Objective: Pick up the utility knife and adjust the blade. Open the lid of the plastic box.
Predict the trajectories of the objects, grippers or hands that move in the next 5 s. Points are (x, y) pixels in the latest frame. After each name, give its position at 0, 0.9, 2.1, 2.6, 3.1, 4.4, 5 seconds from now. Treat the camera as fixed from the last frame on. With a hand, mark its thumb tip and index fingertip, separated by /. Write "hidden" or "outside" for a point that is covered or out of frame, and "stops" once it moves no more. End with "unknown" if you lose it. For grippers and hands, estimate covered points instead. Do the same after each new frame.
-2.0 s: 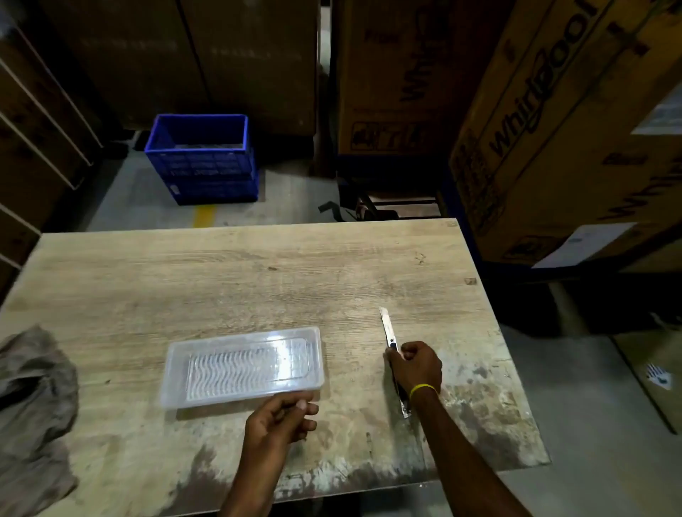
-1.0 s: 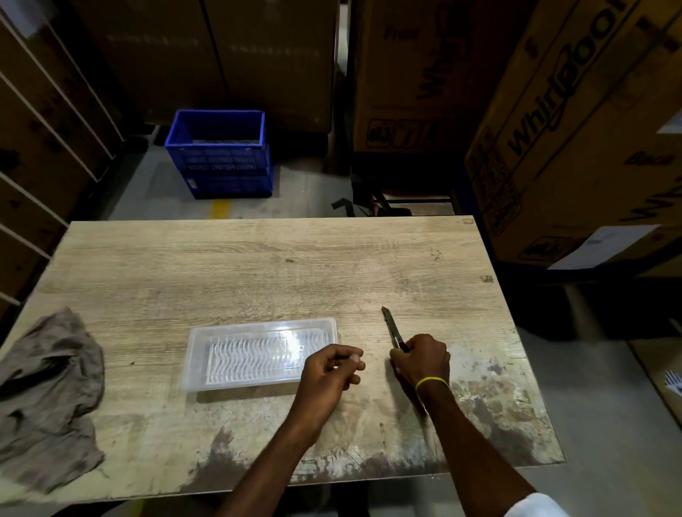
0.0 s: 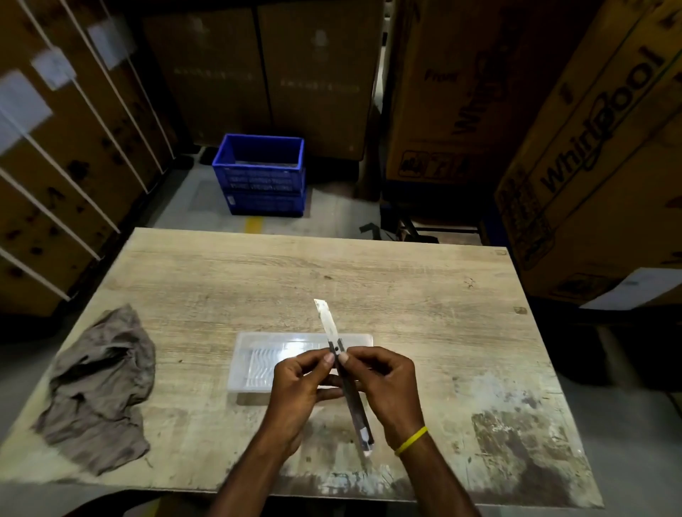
utility knife: (351, 392) (330, 397) (338, 391) (358, 388) (418, 367) (430, 369) (430, 369)
clear plastic lid: (288, 354) (288, 354) (288, 354) (288, 354) (288, 354) (308, 360) (305, 360)
clear plastic box with wavy insert: (279, 362) (279, 362) (279, 362) (279, 362) (279, 362) (306, 367) (309, 367)
left hand: (333, 359)/(344, 353) (312, 357)/(326, 354) (327, 361)/(317, 343) (339, 350)/(334, 345) (383, 349)/(384, 350) (271, 351)/(251, 335) (274, 355)/(238, 333)
right hand: (342, 355)/(346, 355) (321, 368)/(326, 366) (342, 407)/(348, 387) (367, 402)/(370, 384) (425, 386)/(429, 364) (373, 353)/(384, 334) (353, 345)/(370, 337)

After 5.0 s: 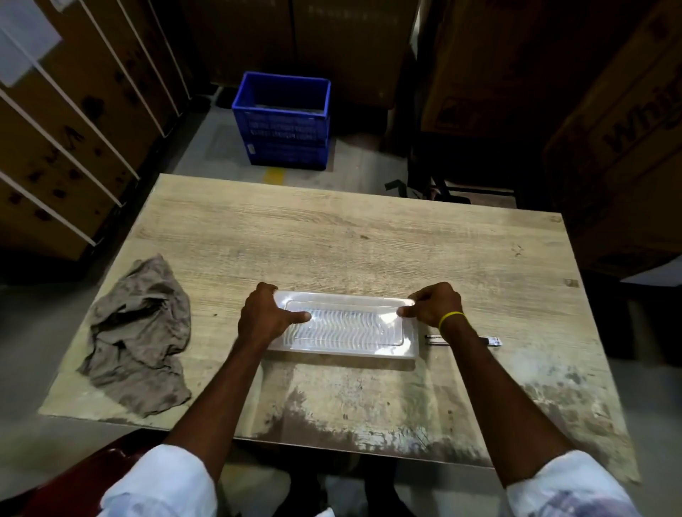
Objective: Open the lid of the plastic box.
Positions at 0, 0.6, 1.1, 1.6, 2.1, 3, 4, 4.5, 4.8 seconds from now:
clear plastic lid: (341, 322) (344, 322) (346, 344) (350, 352) (351, 355) (359, 343) stops
clear plastic box with wavy insert: (341, 327) (344, 328) (346, 348) (350, 355) (351, 357) (359, 346) stops
left hand: (313, 316)/(274, 291) (314, 315)/(274, 292) (314, 346)/(284, 337) (321, 362)/(293, 359) (307, 352)/(283, 354) (302, 352)/(280, 379) (305, 318)/(287, 312) stops
right hand: (395, 311)/(412, 303) (390, 310)/(409, 299) (403, 341)/(419, 345) (406, 326)/(425, 339) (413, 343)/(435, 359) (416, 365)/(435, 390) (415, 347)/(432, 323) stops

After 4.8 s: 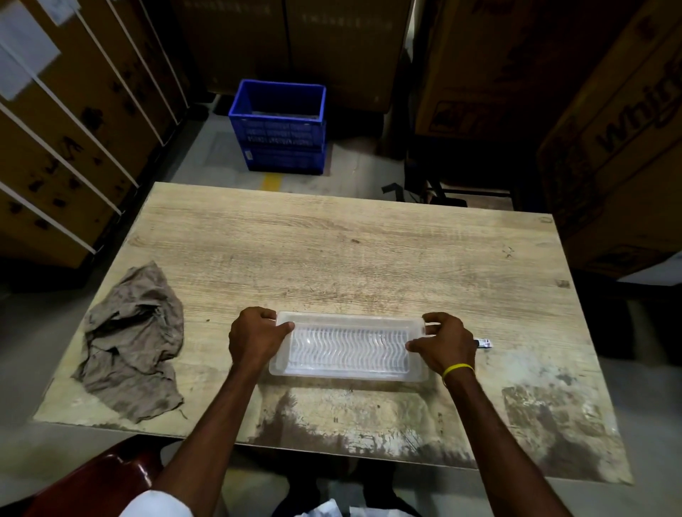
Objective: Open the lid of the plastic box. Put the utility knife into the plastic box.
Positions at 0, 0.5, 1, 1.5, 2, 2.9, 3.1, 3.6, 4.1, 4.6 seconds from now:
clear plastic lid: (348, 345) (350, 347) (348, 345) (304, 305) (242, 341) (243, 341) (235, 339) stops
clear plastic box with wavy insert: (348, 350) (347, 349) (347, 349) (347, 349) (347, 349) (347, 349) (347, 349) (345, 346) (358, 337) (374, 345)
left hand: (295, 322)/(276, 318) (292, 322)/(276, 318) (282, 318)/(266, 306) (225, 264)/(223, 255) (201, 292)/(204, 282) (215, 334)/(209, 332) (207, 317)/(205, 311) (288, 348)/(271, 329) (313, 280)/(318, 266) (362, 281)/(371, 262)
right hand: (405, 346)/(423, 322) (405, 350)/(422, 325) (418, 339)/(426, 317) (359, 345)/(363, 332) (238, 433)/(206, 425) (216, 425)/(205, 417) (210, 398)/(207, 388) (415, 349)/(430, 336) (395, 403)/(404, 407) (383, 433)/(391, 440)

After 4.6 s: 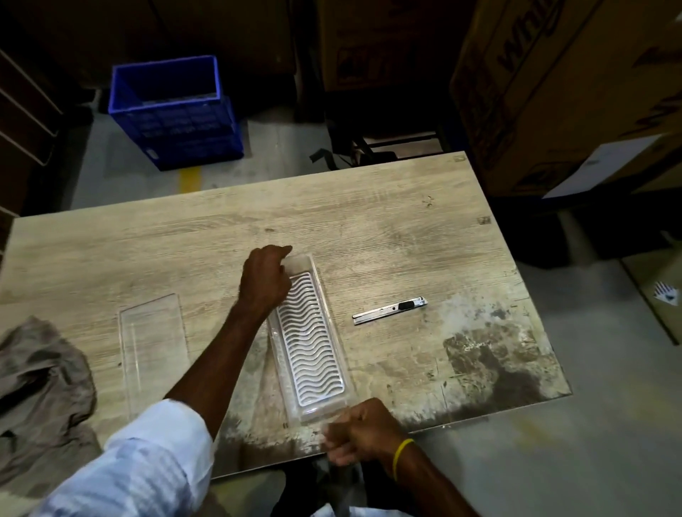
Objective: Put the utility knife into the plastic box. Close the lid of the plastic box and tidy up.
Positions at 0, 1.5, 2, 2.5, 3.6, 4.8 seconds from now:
utility knife: (390, 310) (386, 299) (291, 329) (293, 335) (271, 353) (271, 353)
left hand: (279, 274)/(286, 251) (373, 299)/(369, 278) (291, 313)/(282, 286) (274, 311)/(290, 301) (262, 280)/(254, 257) (180, 395)/(154, 397)
right hand: (326, 431)/(333, 436) (398, 313)/(405, 309) (297, 358)/(302, 348) (299, 361)/(300, 357) (342, 403)/(364, 392) (338, 299)/(345, 287)

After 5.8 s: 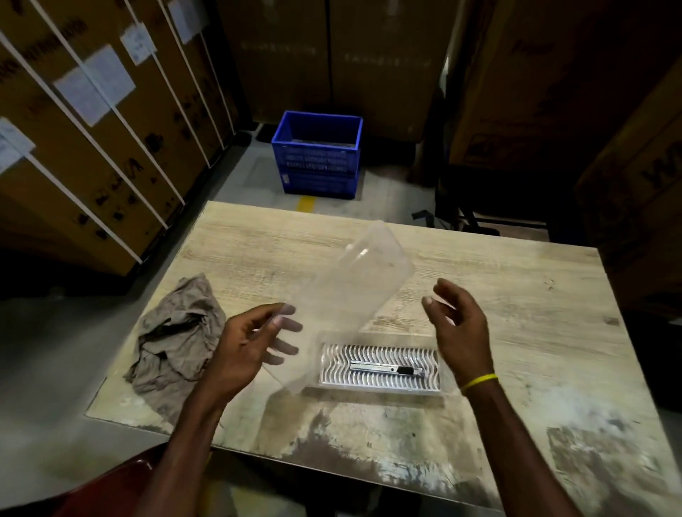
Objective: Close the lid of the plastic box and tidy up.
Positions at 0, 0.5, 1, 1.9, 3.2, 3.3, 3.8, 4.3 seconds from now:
clear plastic lid: (337, 305) (391, 343) (382, 359) (381, 359) (382, 360) (381, 359) (381, 354) (384, 353)
left hand: (279, 316)/(292, 309) (327, 320)/(317, 317) (330, 324)/(316, 323) (324, 329)/(321, 334) (314, 378)/(312, 380) (313, 360)/(310, 363) (325, 325)/(324, 334) (324, 352)/(324, 342)
right hand: (426, 301)/(434, 282) (461, 358)/(465, 354) (447, 367)/(457, 367) (443, 342)/(448, 344) (448, 389)/(450, 402) (451, 373)/(453, 386) (446, 340)/(447, 345) (447, 365)/(447, 359)

